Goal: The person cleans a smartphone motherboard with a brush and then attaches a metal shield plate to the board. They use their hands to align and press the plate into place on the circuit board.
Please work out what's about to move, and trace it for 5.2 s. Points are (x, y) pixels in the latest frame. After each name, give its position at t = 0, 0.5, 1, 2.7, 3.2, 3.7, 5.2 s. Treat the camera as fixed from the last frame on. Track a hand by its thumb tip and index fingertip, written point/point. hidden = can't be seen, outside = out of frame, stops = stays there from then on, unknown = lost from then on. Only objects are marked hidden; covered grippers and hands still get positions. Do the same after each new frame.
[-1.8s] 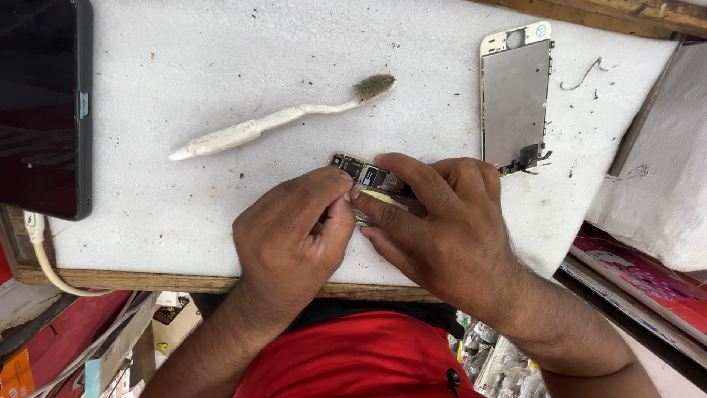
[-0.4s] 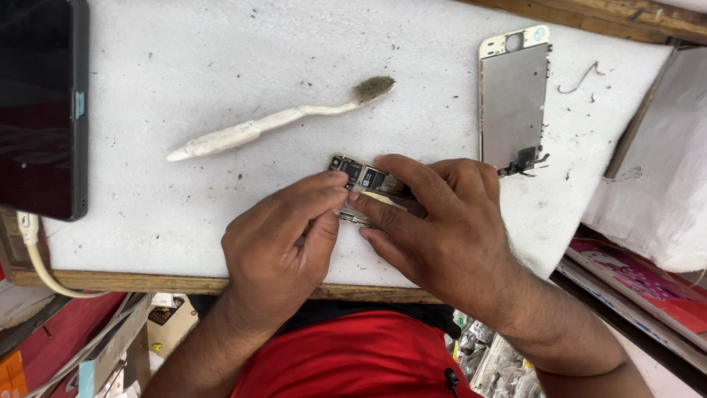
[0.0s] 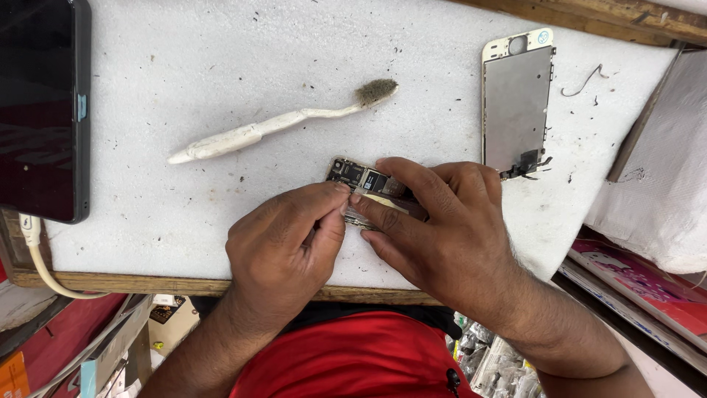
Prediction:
open phone body with motherboard: (391, 206) (391, 204) (392, 206) (359, 187) (359, 190) (371, 191) (390, 198)
right hand: (364, 241)/(358, 200) (365, 241)/(357, 200) (365, 242)/(361, 204) (351, 203)/(344, 171) (346, 215)/(340, 198) (462, 124)/(497, 80) (399, 168)/(392, 144)

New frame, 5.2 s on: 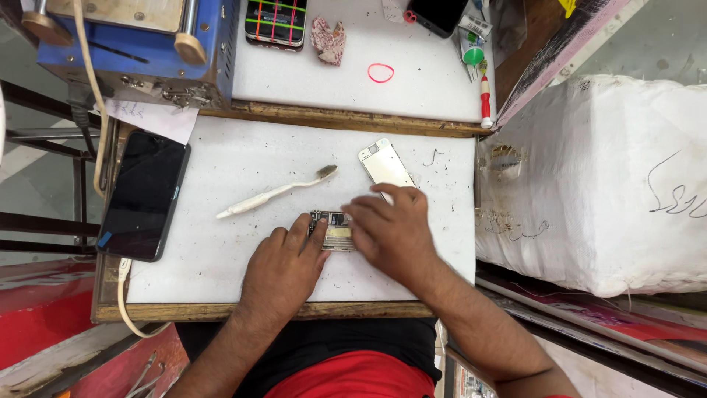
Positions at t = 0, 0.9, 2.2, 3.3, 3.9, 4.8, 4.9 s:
white phone screen with metal backing: (387, 170) (387, 170) (387, 170) (385, 190) (353, 207) (358, 199) (359, 198)
left hand: (327, 256)/(321, 223) (330, 259)/(328, 204) (356, 268)/(344, 229) (325, 211)/(320, 193) (334, 218)/(337, 208) stops
right hand: (355, 227)/(346, 209) (383, 201)/(387, 163) (453, 170)/(422, 175) (393, 191)/(398, 160) (378, 212)/(363, 193) (378, 224)/(369, 192) (378, 221)/(369, 196)

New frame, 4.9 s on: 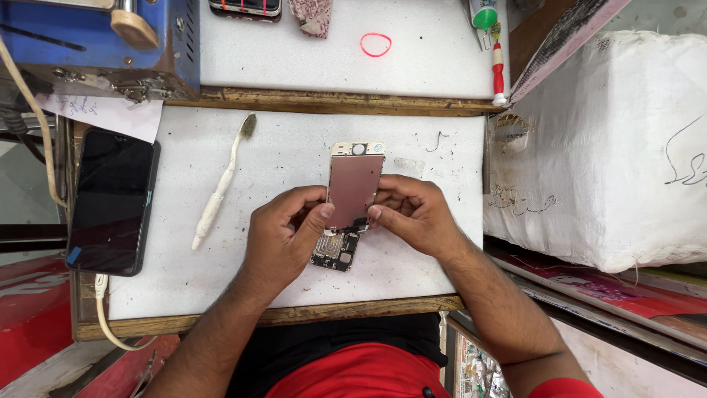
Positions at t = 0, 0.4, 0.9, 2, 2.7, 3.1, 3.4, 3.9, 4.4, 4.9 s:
white phone screen with metal backing: (353, 188) (354, 186) (353, 190) (344, 204) (373, 155) (370, 154) (369, 155) (371, 167) (361, 168) (359, 170)
left hand: (329, 209)/(332, 195) (333, 204)/(333, 191) (329, 201)/(333, 194) (321, 198)/(322, 197) (336, 207)/(340, 197) (342, 213)/(353, 195) (340, 217)/(356, 195) (367, 225)/(366, 200) (373, 237)/(372, 211) (378, 244)/(371, 216)
right hand: (375, 210)/(365, 183) (376, 204)/(367, 179) (376, 202)/(370, 185) (367, 214)/(364, 197) (383, 178)/(390, 161) (380, 174)/(384, 150) (381, 175)/(386, 142) (381, 185)/(401, 123) (389, 225)/(381, 208) (387, 229)/(381, 210)

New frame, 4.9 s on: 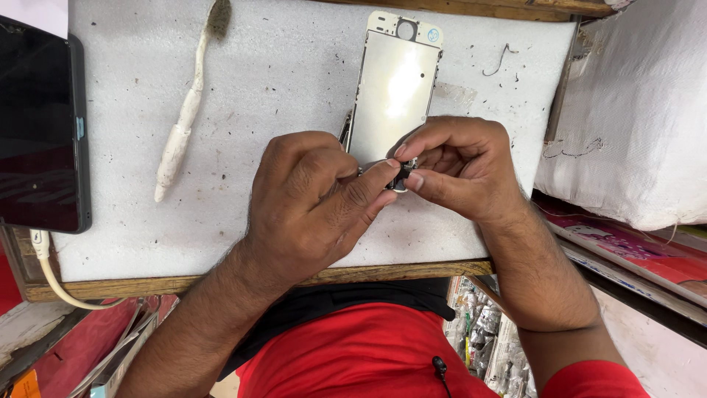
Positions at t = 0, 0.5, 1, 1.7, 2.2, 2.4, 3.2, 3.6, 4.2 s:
white toothbrush: (192, 102) (192, 102) (254, 150) (293, 157) (302, 159) (305, 150) (233, 122) stops
white phone screen with metal backing: (394, 99) (381, 96) (370, 101) (368, 100) (361, 101) (365, 102) (364, 110) (373, 100) (367, 98)
left hand: (399, 199)/(396, 164) (404, 187)/(390, 142) (257, 164)/(258, 128) (313, 158)/(353, 131) (330, 160)/(364, 132) (334, 144)/(360, 112) (346, 163)/(339, 135) (379, 165)/(372, 152) (379, 164)/(373, 154)
right hand: (410, 176)/(405, 152) (402, 155)/(400, 146) (383, 154)/(381, 150) (388, 161)/(379, 145) (383, 158)/(374, 143) (381, 157)/(371, 145) (387, 162)/(369, 143) (392, 157)/(390, 146) (391, 149)/(388, 147)

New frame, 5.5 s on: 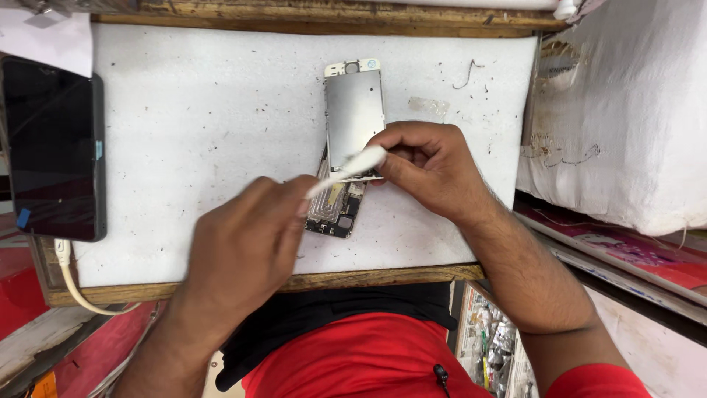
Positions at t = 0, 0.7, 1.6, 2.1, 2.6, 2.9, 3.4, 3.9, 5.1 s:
white toothbrush: (306, 196) (282, 163) (312, 172) (333, 167) (311, 171) (303, 169) (307, 166) (303, 168) (296, 160)
white phone screen with metal backing: (355, 119) (359, 113) (360, 111) (353, 113) (354, 114) (362, 108) (369, 106) (369, 108) (374, 104)
left hand: (302, 207)/(305, 179) (296, 173)/(293, 151) (343, 167)/(336, 147) (362, 165)/(357, 146) (323, 175)/(309, 171) (317, 171)/(306, 171) (318, 172)/(309, 167) (319, 174)/(309, 166) (310, 162)/(303, 154)
right hand: (378, 160)/(369, 150) (382, 149)/(373, 146) (381, 152)/(372, 141) (381, 161)/(377, 149) (385, 165)/(372, 155) (390, 156)/(383, 154) (389, 158)/(383, 149) (388, 167)/(379, 155) (391, 153)/(385, 148)

